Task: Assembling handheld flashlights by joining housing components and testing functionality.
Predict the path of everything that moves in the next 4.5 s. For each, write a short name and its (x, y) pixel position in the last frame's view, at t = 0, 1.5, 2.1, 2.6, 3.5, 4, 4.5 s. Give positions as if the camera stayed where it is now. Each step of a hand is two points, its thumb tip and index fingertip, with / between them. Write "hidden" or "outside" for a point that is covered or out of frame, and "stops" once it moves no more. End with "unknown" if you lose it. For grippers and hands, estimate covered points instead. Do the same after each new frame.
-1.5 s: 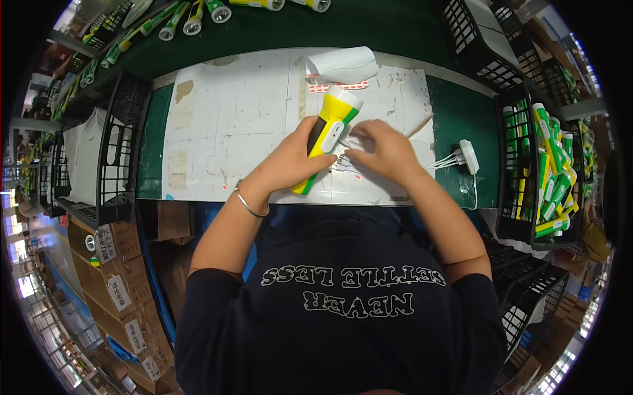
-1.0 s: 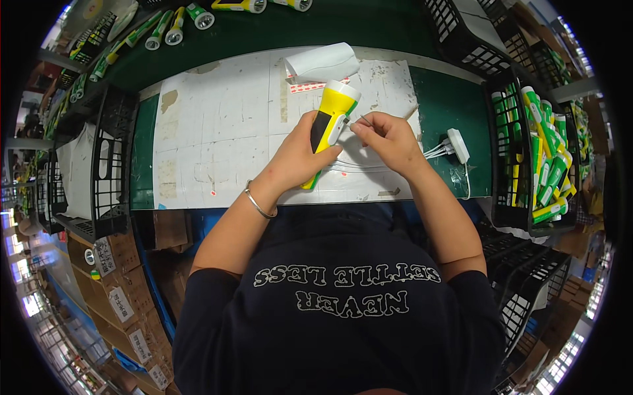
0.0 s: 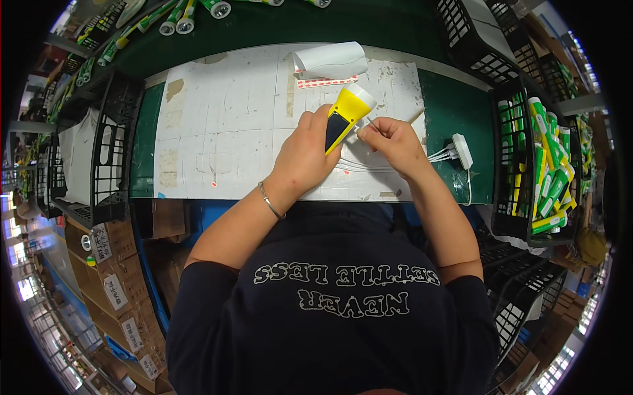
green and yellow flashlight: (338, 128) (557, 174) hidden hidden hidden hidden hidden
green and yellow flashlight: (316, 2) outside (349, 46) (362, 120) (363, 130) (353, 139) (325, 125)
left hand: (337, 150)/(327, 110) (343, 20)/outside (305, 23)/(344, 43) (344, 95)/(361, 106) (369, 110)/(363, 94) (331, 163)/(339, 130) (327, 151)/(320, 119)
right hand: (358, 135)/(361, 140) (554, 179)/(561, 185) (543, 160)/(551, 151) (392, 152)/(399, 141) (351, 155)/(377, 157) (383, 151)/(378, 110) (348, 143)/(354, 117)

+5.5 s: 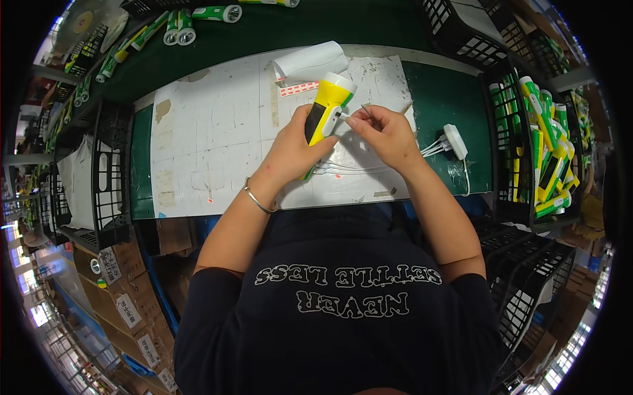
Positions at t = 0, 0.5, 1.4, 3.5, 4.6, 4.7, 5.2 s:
green and yellow flashlight: (273, 2) (273, 2) (273, 2) (333, 109) (320, 133) (315, 138) (311, 140)
white charging cable: (390, 156) (389, 157) (376, 157) stops
left hand: (333, 141)/(316, 112) (331, 137)/(315, 100) (352, 155)/(345, 106) (327, 75)/(349, 86) (334, 112)/(332, 101) (334, 121)/(329, 108) (278, 174)/(279, 145)
right hand: (350, 124)/(353, 125) (352, 125)/(358, 132) (346, 159)/(354, 111) (417, 134)/(425, 118) (339, 140)/(368, 144) (356, 120)/(383, 133) (363, 151)/(353, 99)

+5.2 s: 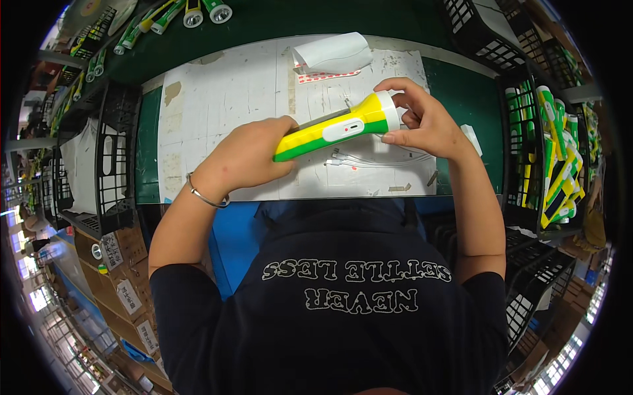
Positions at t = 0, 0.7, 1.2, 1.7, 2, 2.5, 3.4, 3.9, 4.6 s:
green and yellow flashlight: (334, 130) (336, 113) (343, 108) (338, 103) (337, 93) (575, 132) hidden hidden hidden
green and yellow flashlight: (216, 9) (216, 9) (216, 9) (216, 9) (216, 9) (216, 9) (324, 39) (356, 100) (347, 122)
white charging cable: (388, 146) (404, 149) (408, 151) (405, 149) (391, 152) stops
left hand: (294, 163)/(296, 133) (341, 138)/(325, 104) (344, 127)/(329, 90) (341, 121)/(320, 87) (357, 126)/(345, 77) (286, 40)/(265, 17) (303, 14)/outside (356, 78)/(367, 73) (344, 91)/(360, 102)
right hand: (384, 145)/(376, 92) (357, 117)/(362, 119) (363, 114)/(369, 119) (362, 121)/(369, 126) (356, 148)/(367, 109) (565, 170)/(568, 163) (469, 92)/(451, 70) (355, 141)/(357, 130) (375, 149)/(380, 151)

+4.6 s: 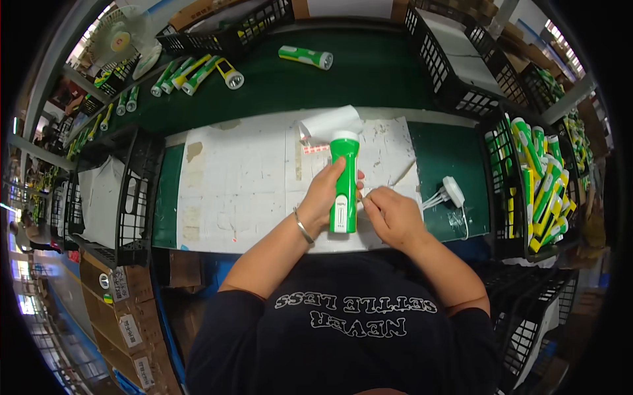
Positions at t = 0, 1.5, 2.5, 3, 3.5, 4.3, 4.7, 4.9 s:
green and yellow flashlight: (343, 183) (305, 192) (318, 183) (340, 171) (322, 143) (464, 118) (548, 166) (545, 159)
green and yellow flashlight: (229, 73) (229, 73) (229, 73) (229, 73) (229, 73) (229, 73) (229, 73) (248, 64)
left hand: (340, 157)/(354, 165) (314, 204)/(318, 175) (324, 203)/(313, 173) (335, 191)/(330, 156) (320, 174)/(316, 141) (283, 145)/(289, 108) (265, 98)/(253, 73) (271, 87)/(260, 63)
right hand: (366, 204)/(371, 206) (373, 191)/(370, 156) (354, 181)/(357, 179) (360, 180)/(362, 184) (363, 189)/(365, 188) (501, 149)/(510, 132) (548, 197)/(561, 197) (554, 212)/(563, 211)

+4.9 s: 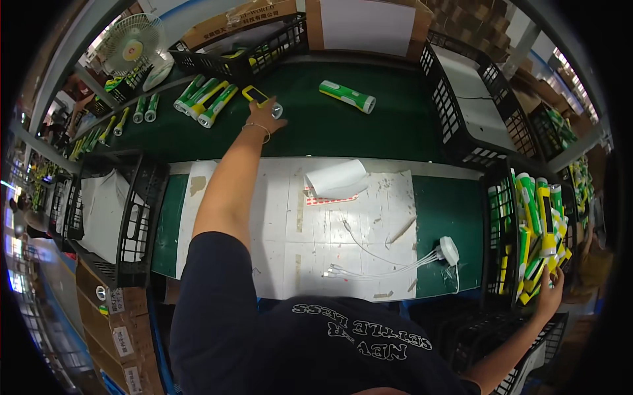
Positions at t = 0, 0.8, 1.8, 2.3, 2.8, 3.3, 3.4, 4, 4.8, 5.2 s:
green and yellow flashlight: (262, 101) (346, 227) (353, 256) (343, 249) (343, 265) (332, 264) (329, 243) (343, 238) (349, 240) (323, 228)
white charging cable: (376, 256) (376, 256) (376, 256) (376, 256) (376, 256) (376, 256) (390, 260) (393, 262) (397, 265) (400, 266)
left hand: (283, 125)/(275, 98) (331, 184)/(356, 196) (357, 215)/(365, 213) (337, 203)/(354, 208) (357, 254)/(356, 219) (319, 274)/(321, 246) (331, 258)/(328, 224) (348, 252)/(337, 218) (349, 248)/(337, 214) (333, 233)/(319, 202)
right hand: (547, 270)/(557, 268) (399, 252)/(406, 234) (361, 268)/(368, 268) (342, 293)/(362, 290) (372, 248)/(379, 222) (362, 262)/(361, 219) (351, 237)/(362, 217) (364, 236)/(364, 233) (368, 238)/(370, 242) (374, 245)/(377, 245)

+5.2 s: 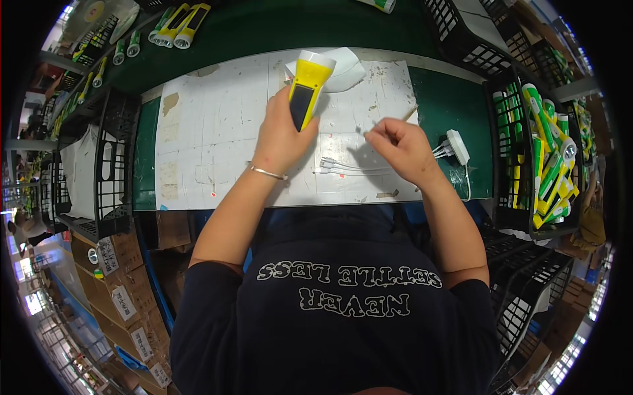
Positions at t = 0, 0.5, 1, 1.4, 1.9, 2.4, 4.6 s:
green and yellow flashlight: (304, 102) (356, 158) (354, 153) (355, 136) (357, 159) (399, 139) hidden
left hand: (320, 124)/(300, 89) (353, 195)/(358, 160) (347, 185)/(349, 151) (352, 159)/(351, 116) (366, 186)/(378, 144) (344, 179)/(354, 117) (326, 93)/(343, 102)
right hand: (370, 134)/(373, 135) (376, 111)/(378, 119) (384, 112)/(376, 116) (380, 98)/(379, 108) (359, 192)/(351, 124) (425, 140)/(430, 106) (333, 162)/(333, 167)

